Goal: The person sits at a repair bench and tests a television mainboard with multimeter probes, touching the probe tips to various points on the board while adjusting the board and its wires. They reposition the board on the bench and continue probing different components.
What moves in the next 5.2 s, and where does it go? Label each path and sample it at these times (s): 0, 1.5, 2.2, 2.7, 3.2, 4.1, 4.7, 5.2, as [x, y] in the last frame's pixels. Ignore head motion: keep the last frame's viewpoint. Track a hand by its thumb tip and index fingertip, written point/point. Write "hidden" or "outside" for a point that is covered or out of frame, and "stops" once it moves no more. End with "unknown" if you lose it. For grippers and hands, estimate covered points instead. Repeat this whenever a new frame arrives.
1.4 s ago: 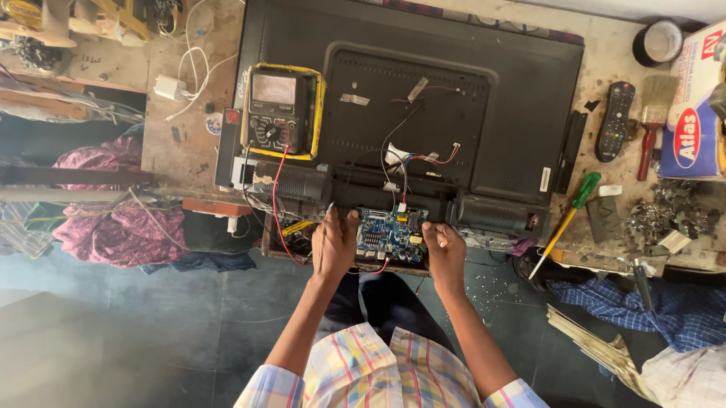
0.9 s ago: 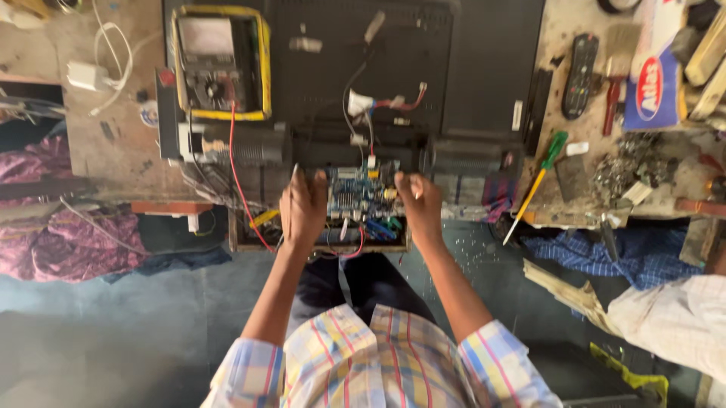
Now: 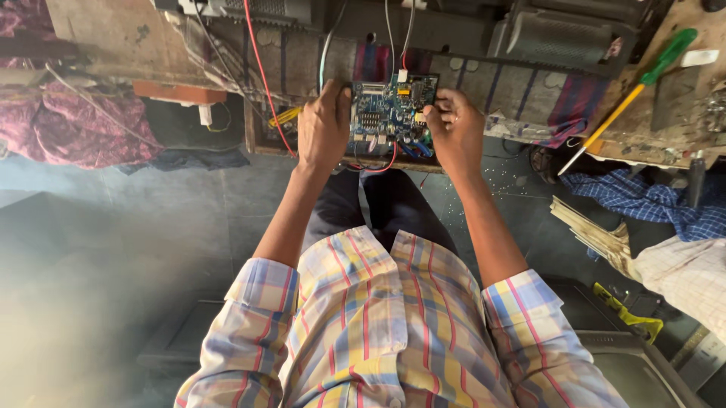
PowerCell tube with solder wire: hidden hidden outside hidden hidden [471, 217] [563, 273] [563, 285]
grey remote control: hidden hidden hidden hidden hidden hidden [459, 194] [539, 199]
left hand: [344, 88]/[344, 83] [328, 130]/[325, 112] [298, 122]/[296, 103] [285, 197]/[282, 183] [332, 193]/[333, 178] [335, 140]/[346, 121] [443, 198]/[426, 195] [543, 194]/[525, 201]
right hand: [427, 107]/[435, 93] outside outside [711, 67]/outside [515, 179]/[502, 166] [478, 250]/[488, 238] [563, 322]/[575, 312] [567, 339]/[572, 327]

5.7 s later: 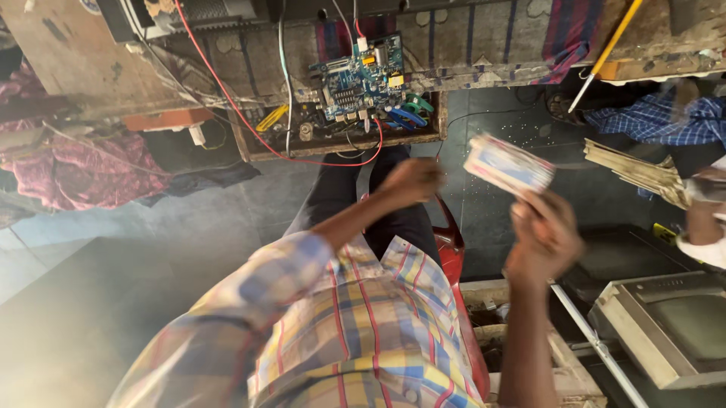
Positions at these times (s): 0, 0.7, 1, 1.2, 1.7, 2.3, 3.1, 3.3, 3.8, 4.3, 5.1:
PowerCell tube with solder wire: [508, 167] [426, 111] [423, 115] [423, 115] [423, 115] [423, 115] [423, 115] [423, 115] [423, 115] [423, 115] [416, 114]
red multimeter probe with lead: [379, 127] [376, 131] [342, 209] [305, 207] [278, 177] hidden hidden hidden hidden hidden hidden
black multimeter probe with lead: hidden [369, 148] [333, 212] [317, 203] hidden hidden hidden hidden hidden hidden hidden
red plastic chair: [449, 258] [449, 258] [449, 258] [449, 258] [449, 258] [374, 269] [346, 237] [334, 214] hidden hidden hidden
left hand: [444, 181]/[438, 185] [381, 135]/[385, 150] [341, 217]/[337, 230] [329, 238]/[325, 241] [296, 207]/[287, 199] [340, 221]/[328, 228] [325, 197]/[330, 209] [313, 168]/[318, 175] [311, 165]/[311, 171] [292, 154]/[288, 155] [386, 170]/[382, 158]
right hand: [520, 207]/[531, 195] [409, 153]/[416, 122] [393, 169]/[387, 150] [364, 176]/[349, 156] [452, 191]/[444, 185] [442, 174]/[444, 169] [467, 179]/[471, 183] [450, 170]/[454, 173] [415, 149]/[419, 146] [450, 157]/[450, 141] [380, 161]/[382, 154]

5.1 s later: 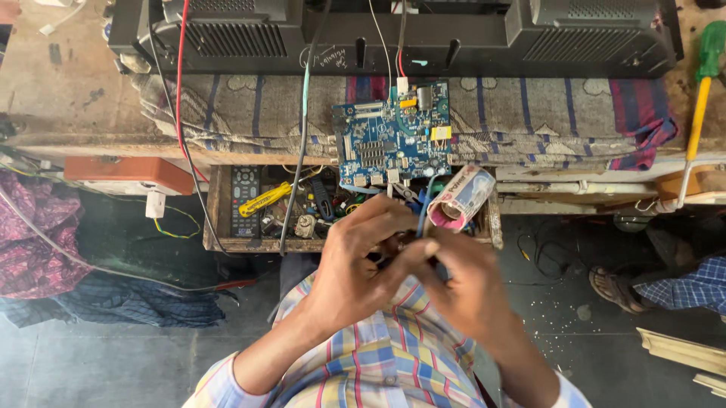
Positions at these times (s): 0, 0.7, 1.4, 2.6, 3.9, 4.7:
left hand: [431, 248]/[424, 228] [359, 188]/[357, 164] [377, 134]/[379, 124] [397, 133]/[395, 124] [408, 141]/[407, 133] [297, 223]/[292, 216]
right hand: [412, 257]/[417, 244] [471, 198]/[474, 165] [471, 129]/[473, 114] [454, 122]/[454, 114] [455, 131]/[458, 120] [439, 315]/[421, 273]

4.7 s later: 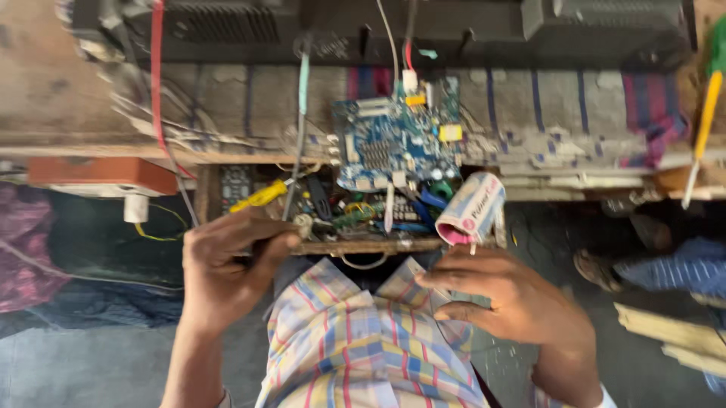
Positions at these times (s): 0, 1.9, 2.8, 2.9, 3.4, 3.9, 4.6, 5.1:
red multimeter probe with lead: hidden [155, 126] [203, 234] [203, 246] [238, 283] [291, 283] [420, 358] [532, 370]
black multimeter probe with lead: hidden [140, 116] [204, 221] [206, 233] [241, 270] [286, 276] [342, 296] [425, 290]
left hand: [299, 232]/[293, 224] [178, 99]/[120, 71] [226, 207]/[231, 192] [227, 216]/[235, 200] [270, 272]/[266, 263] [294, 293]/[284, 297] [352, 381]/[389, 386] outside/[344, 387]
right hand: [446, 321]/[428, 278] outside outside outside outside [342, 96]/[358, 78] [397, 306]/[400, 303] [534, 305]/[532, 289]

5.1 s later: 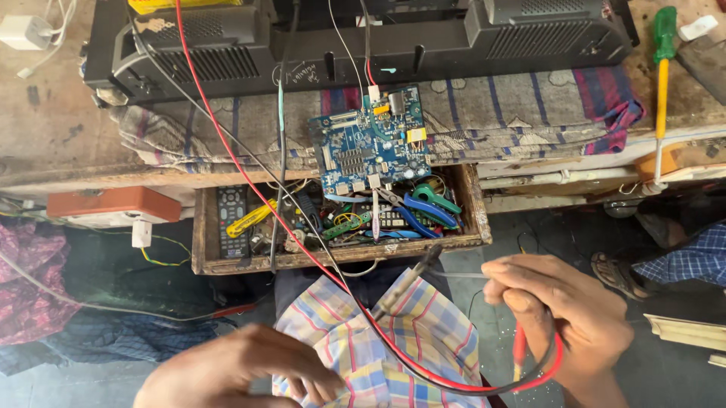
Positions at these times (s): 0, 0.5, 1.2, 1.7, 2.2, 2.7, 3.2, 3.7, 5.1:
red multimeter probe with lead: [520, 346] [434, 294] [477, 277] [514, 174] [475, 105] [478, 108] [485, 106] [481, 115] [452, 124]
black multimeter probe with lead: [408, 279] [415, 242] [303, 250] [304, 187] [339, 168] [348, 142] [369, 105] [358, 99] [372, 99]
left hand: [301, 405]/[332, 378] [406, 243]/[410, 222] [339, 245]/[350, 233] [323, 180]/[329, 150] [365, 163]/[364, 138] [379, 147]/[376, 123] [394, 124]/[388, 105] [396, 119]/[381, 119] [395, 117]/[392, 101]
right hand: [514, 281]/[508, 264] [396, 338]/[390, 317] [478, 266]/[477, 233] [530, 163]/[492, 153] [448, 109]/[447, 105] [455, 112]/[454, 106] [459, 111]/[461, 108] [454, 119]/[454, 109] [421, 130]/[425, 114]

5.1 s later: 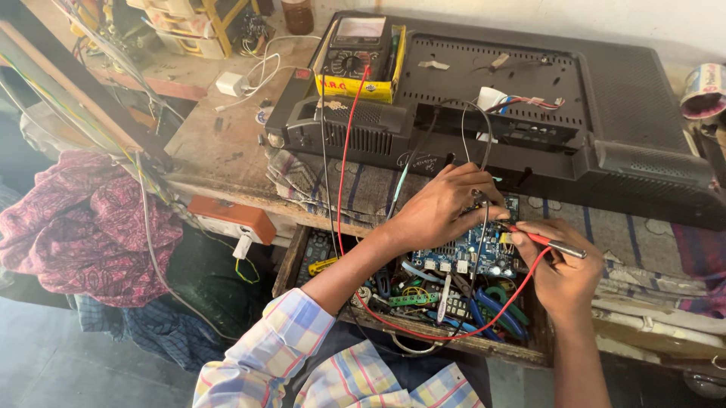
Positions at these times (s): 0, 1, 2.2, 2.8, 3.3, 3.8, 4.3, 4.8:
red multimeter probe with lead: [547, 241] [545, 243] [554, 239] [553, 238] [551, 239] [571, 239] stops
black multimeter probe with lead: [481, 201] [481, 200] [477, 201] [479, 196] [478, 198] [365, 97] [331, 63] hidden
left hand: [500, 221]/[497, 207] [499, 221]/[499, 206] [492, 216]/[492, 207] [495, 216]/[497, 206] [494, 218]/[499, 210] [388, 108]/[399, 88] [351, 59]/[338, 56] unknown
right hand: [514, 237]/[521, 224] [512, 235]/[521, 223] [526, 232]/[532, 224] [523, 230]/[528, 225] [521, 230]/[528, 224] [544, 233]/[543, 232] [540, 235]/[543, 230] [534, 234]/[540, 230]

